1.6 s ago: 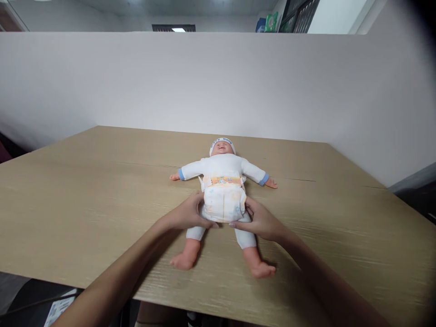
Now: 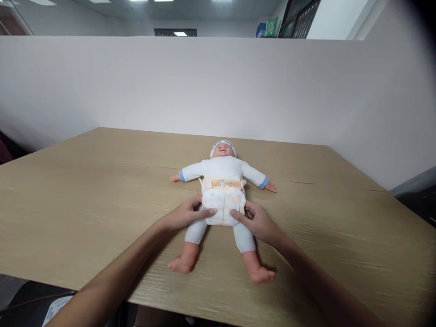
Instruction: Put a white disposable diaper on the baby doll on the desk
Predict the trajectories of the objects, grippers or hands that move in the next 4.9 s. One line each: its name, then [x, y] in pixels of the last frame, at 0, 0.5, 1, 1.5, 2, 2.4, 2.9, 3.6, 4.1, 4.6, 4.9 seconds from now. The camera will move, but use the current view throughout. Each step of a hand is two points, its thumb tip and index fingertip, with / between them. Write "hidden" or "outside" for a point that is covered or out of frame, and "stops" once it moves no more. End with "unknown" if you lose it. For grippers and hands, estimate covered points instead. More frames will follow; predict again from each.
left hand: [216, 211]/[218, 211] [213, 202]/[217, 209] [214, 203]/[217, 209] [214, 203]/[217, 208] [217, 220]/[220, 208] [215, 214]/[218, 209] [209, 202]/[218, 200] [201, 187]/[201, 186] [200, 192]/[211, 184] [207, 181]/[209, 182] [209, 183]/[209, 182]
right hand: [231, 210]/[228, 207] [232, 208]/[228, 208] [233, 206]/[230, 208] [230, 216]/[229, 211] [229, 225]/[227, 208] [232, 224]/[227, 209] [236, 219]/[229, 202] [249, 195]/[245, 185] [247, 201]/[238, 184] [243, 185]/[245, 191] [243, 185]/[244, 188]

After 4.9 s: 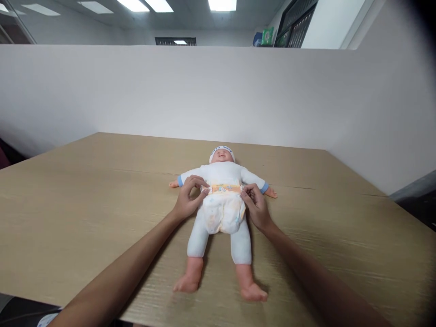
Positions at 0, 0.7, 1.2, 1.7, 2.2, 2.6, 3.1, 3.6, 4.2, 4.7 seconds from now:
baby doll in white outfit: [223, 195] [223, 195] [223, 196] [224, 203] stops
white disposable diaper: [224, 208] [223, 209] [223, 209] [223, 219] stops
left hand: [209, 190]/[208, 189] [208, 189]/[207, 185] [207, 187]/[206, 186] [208, 193]/[204, 196] [208, 187]/[202, 194] [207, 186]/[205, 192] [206, 185]/[205, 189] [207, 192]/[209, 193] [211, 201]/[210, 196] [211, 201]/[210, 196]
right hand: [243, 192]/[244, 195] [240, 193]/[238, 191] [244, 187]/[241, 184] [241, 193]/[244, 199] [242, 189]/[244, 196] [244, 188]/[244, 192] [247, 188]/[247, 188] [245, 194]/[240, 194] [243, 199]/[241, 194] [242, 201]/[240, 197]

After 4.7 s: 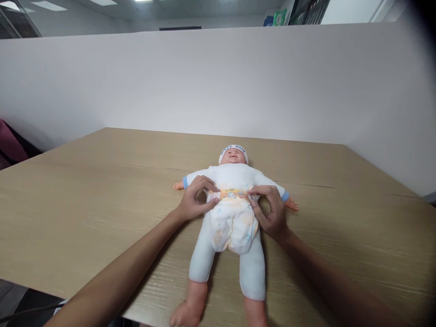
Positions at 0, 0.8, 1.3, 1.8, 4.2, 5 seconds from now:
baby doll in white outfit: [233, 203] [233, 203] [233, 203] [233, 203] outside outside
white disposable diaper: [234, 220] [233, 220] [233, 220] [233, 220] outside outside
left hand: [220, 199]/[218, 194] [217, 195]/[217, 191] [221, 199]/[220, 195] [214, 191]/[216, 182] outside outside
right hand: [254, 200]/[251, 195] [254, 198]/[252, 194] [249, 199]/[249, 199] [262, 194]/[260, 189] outside outside

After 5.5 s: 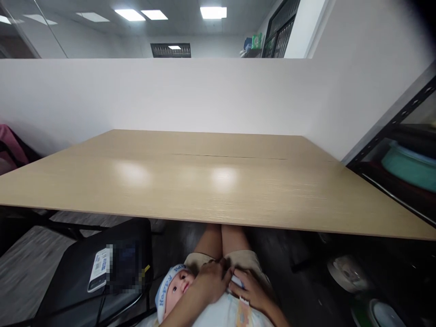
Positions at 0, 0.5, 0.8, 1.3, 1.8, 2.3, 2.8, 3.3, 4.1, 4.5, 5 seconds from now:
baby doll in white outfit: [211, 308] [206, 309] [204, 311] [206, 313] [203, 314] stops
white disposable diaper: [253, 317] [249, 313] [246, 313] [245, 321] [244, 323] stops
left hand: [232, 268]/[228, 269] [229, 268]/[226, 266] [223, 264]/[220, 267] [228, 275]/[221, 262] [226, 273]/[222, 254] [227, 267]/[229, 249] [229, 270]/[233, 250] [230, 271]/[234, 252] [228, 268]/[228, 249] [228, 269]/[231, 253] [229, 269]/[230, 259]
right hand: [229, 285]/[228, 284] [226, 282]/[226, 286] [223, 268]/[222, 276] [247, 248]/[243, 250] [234, 249]/[230, 243] [240, 248]/[231, 245] [243, 248]/[232, 247] [241, 247]/[231, 250] [241, 247]/[234, 245] [242, 247]/[234, 246] [235, 250]/[235, 255]

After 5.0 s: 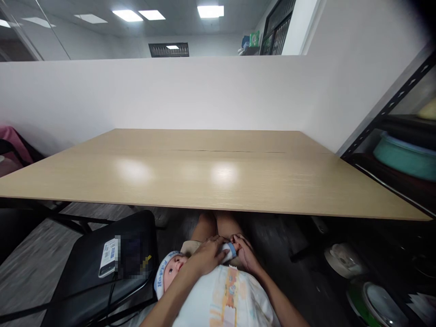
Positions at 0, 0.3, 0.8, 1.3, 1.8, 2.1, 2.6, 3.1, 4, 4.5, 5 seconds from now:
right hand: [235, 236]/[235, 241] [235, 242]/[235, 234] [239, 235]/[236, 232] [239, 236]/[237, 233] [243, 231]/[237, 234] [240, 233]/[242, 246] [239, 232]/[240, 244] [238, 233]/[242, 248] unknown

